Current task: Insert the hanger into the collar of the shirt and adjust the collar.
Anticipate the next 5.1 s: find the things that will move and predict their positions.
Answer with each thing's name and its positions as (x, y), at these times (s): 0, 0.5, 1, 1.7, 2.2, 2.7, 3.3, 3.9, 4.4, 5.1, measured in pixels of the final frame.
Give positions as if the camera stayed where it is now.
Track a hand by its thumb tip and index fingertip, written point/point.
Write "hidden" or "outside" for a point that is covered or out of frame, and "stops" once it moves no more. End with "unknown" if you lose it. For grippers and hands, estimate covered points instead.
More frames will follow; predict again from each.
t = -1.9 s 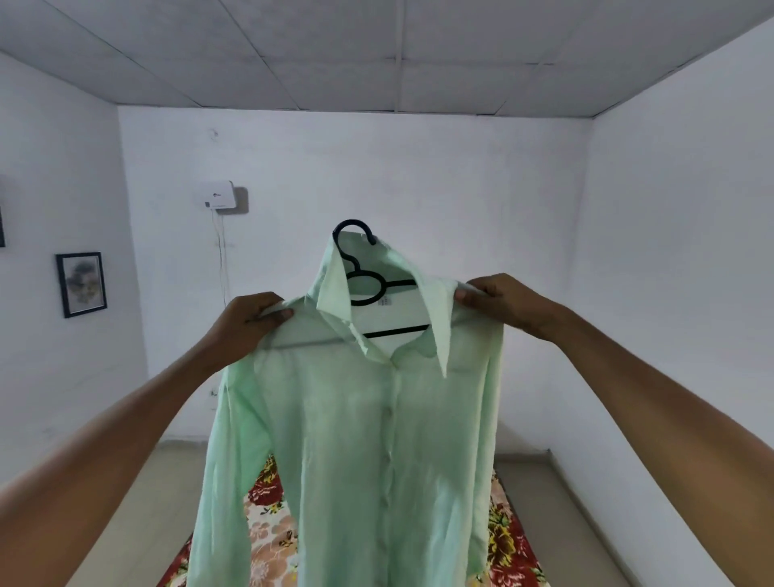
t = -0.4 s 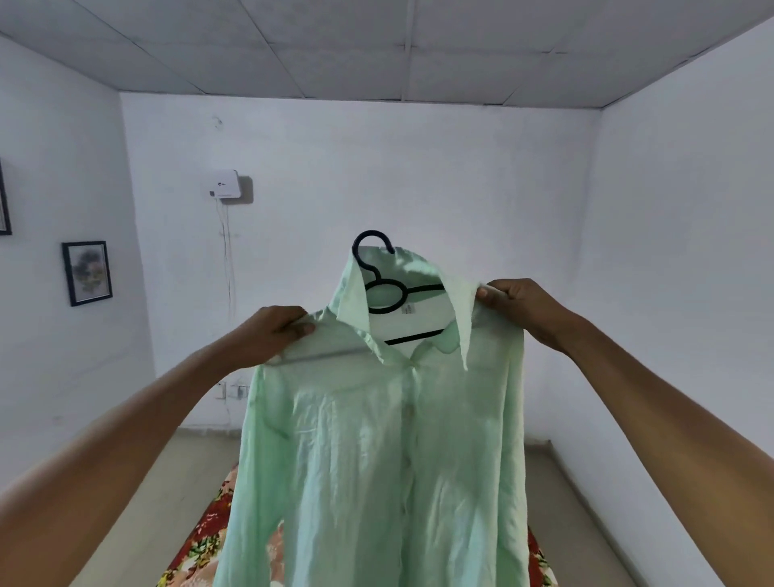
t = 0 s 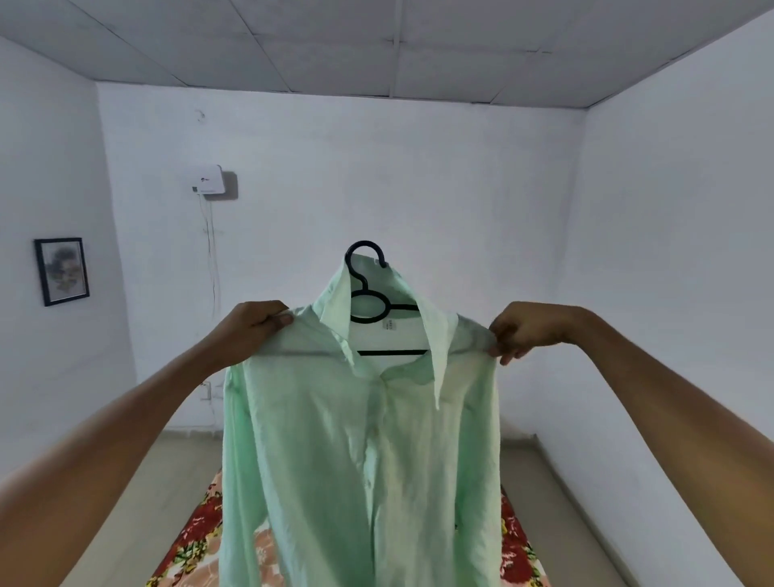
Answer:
mint green button-up shirt: (369, 450) (362, 449) (358, 459) (335, 564) outside outside (362, 579) outside outside outside
black plastic hanger: (369, 318) (365, 311) (370, 309) (358, 423) (364, 496) (361, 537) (366, 565) stops
left hand: (287, 315)/(267, 333) (284, 309)/(267, 326) (285, 311)/(278, 326) (256, 457)/(260, 447) (285, 492)/(287, 496) (304, 518)/(306, 521) (353, 490)/(343, 500) (340, 506)/(342, 512) (336, 518)/(333, 526) (340, 509)/(336, 525)
right hand: (490, 352)/(483, 352) (468, 343)/(477, 330) (420, 312)/(471, 314) (433, 426)/(439, 431) (415, 485)/(425, 494) (403, 517)/(411, 518) (379, 503)/(387, 503) (387, 503)/(384, 507) (391, 508)/(392, 517) (382, 513)/(381, 516)

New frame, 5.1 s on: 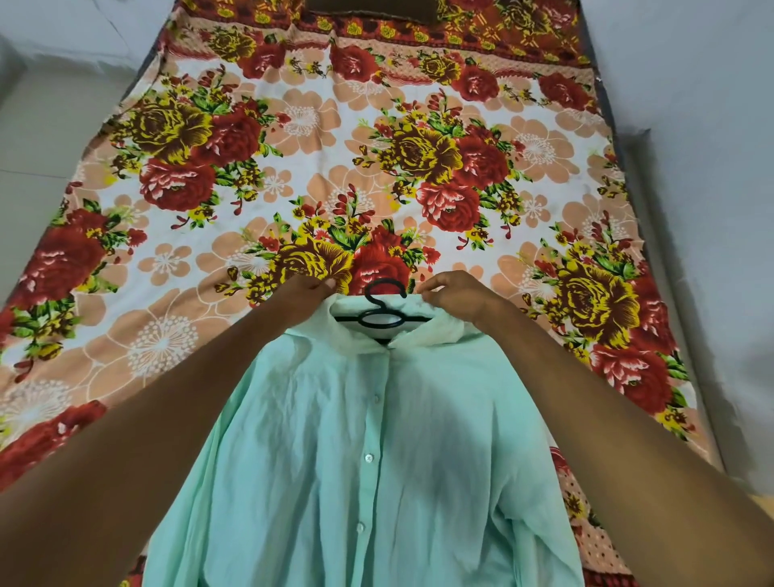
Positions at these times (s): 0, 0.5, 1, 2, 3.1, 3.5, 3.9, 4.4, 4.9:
left hand: (334, 277)/(327, 300) (333, 286)/(328, 314) (330, 285)/(326, 310) (327, 281)/(322, 309) (334, 298)/(332, 328) (330, 299)/(331, 327) (331, 296)/(334, 321) (331, 297)/(336, 326) (337, 304)/(329, 336)
right hand: (425, 295)/(421, 295) (449, 320)/(445, 310) (460, 329)/(462, 326) (460, 352)/(446, 327) (440, 301)/(435, 315) (453, 350)/(452, 344) (455, 338)/(439, 336) (460, 349)/(459, 335) (409, 311)/(409, 306)

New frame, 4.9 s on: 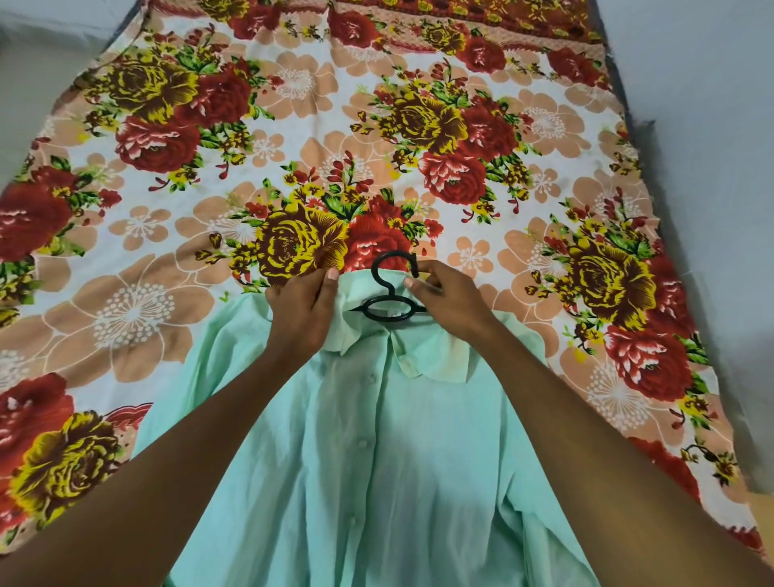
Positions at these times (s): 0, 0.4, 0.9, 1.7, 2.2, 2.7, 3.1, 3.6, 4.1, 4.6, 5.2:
mint green button-up shirt: (363, 453) (361, 454) (361, 454) (358, 455) (361, 448) (367, 439) (370, 443) (366, 441) (368, 424) (369, 409) (371, 393)
black plastic hanger: (389, 312) (389, 312) (389, 312) (389, 312) (389, 312) (389, 312) (389, 312) (393, 304) (384, 297) (392, 275) (392, 267)
left hand: (330, 268)/(320, 303) (330, 268)/(324, 302) (332, 264)/(321, 303) (344, 292)/(337, 319) (342, 290)/(330, 315) (341, 291)/(334, 318) (341, 289)/(336, 318) (368, 305)/(354, 274) (333, 323)/(322, 277) stops
right hand: (411, 279)/(410, 275) (415, 280)/(425, 300) (405, 273)/(412, 300) (403, 270)/(410, 284) (408, 271)/(420, 295) (418, 273)/(414, 286) (417, 272)/(408, 274) (425, 309)/(428, 299) (408, 250)/(419, 224) (392, 223)/(393, 216) (417, 219)/(424, 211)

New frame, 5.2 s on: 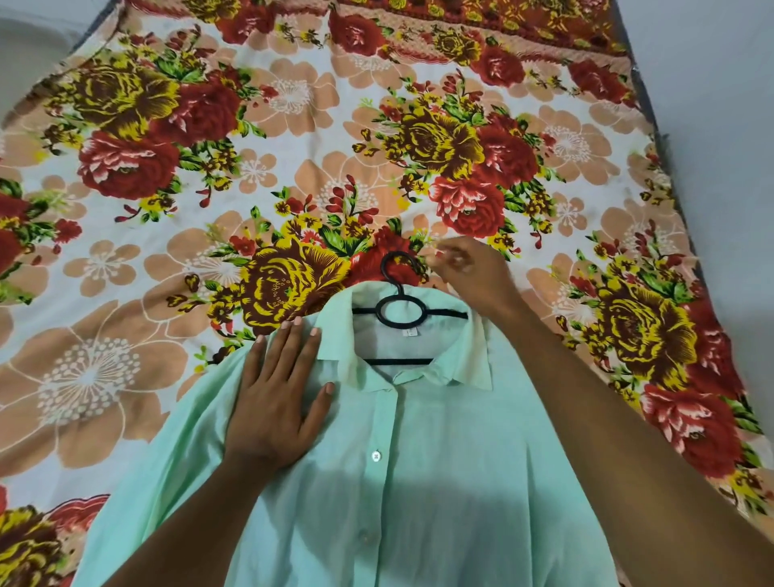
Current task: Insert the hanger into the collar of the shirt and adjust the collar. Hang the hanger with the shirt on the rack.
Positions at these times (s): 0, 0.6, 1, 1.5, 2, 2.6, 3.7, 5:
mint green button-up shirt: (375, 478) (372, 492) outside hidden hidden hidden hidden hidden
black plastic hanger: (400, 320) (400, 320) (421, 348) hidden hidden hidden hidden hidden
left hand: (326, 385)/(311, 330) (314, 372)/(309, 326) (311, 328)/(326, 303) unknown
right hand: (429, 261)/(437, 250) (470, 346)/(475, 345) (523, 361)/(518, 333) unknown

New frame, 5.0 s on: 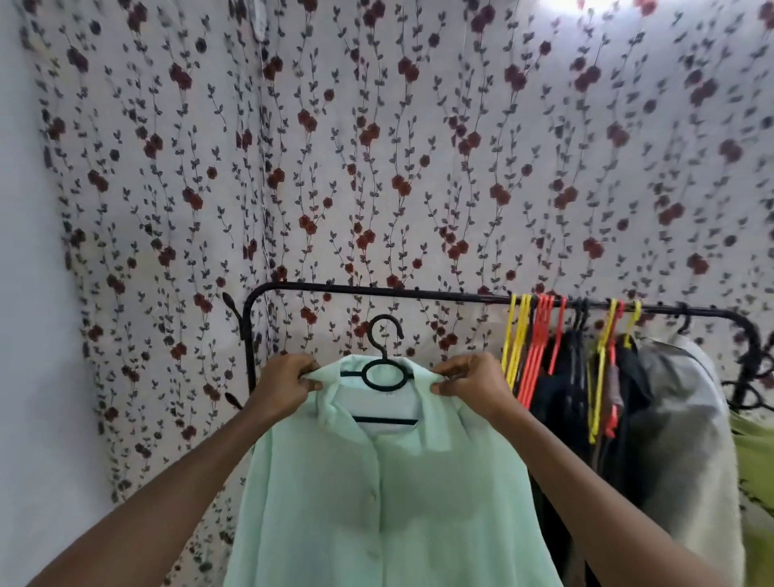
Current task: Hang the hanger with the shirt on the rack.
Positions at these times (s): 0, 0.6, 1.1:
mint green button-up shirt: (387, 496) (364, 417) (376, 411)
black plastic hanger: (385, 382) (370, 332) (375, 318)
left hand: (319, 390)/(320, 383) (345, 304)/(347, 276) (337, 304)/(349, 278)
right hand: (435, 394)/(435, 376) (400, 345)/(403, 332) (402, 326)/(407, 316)

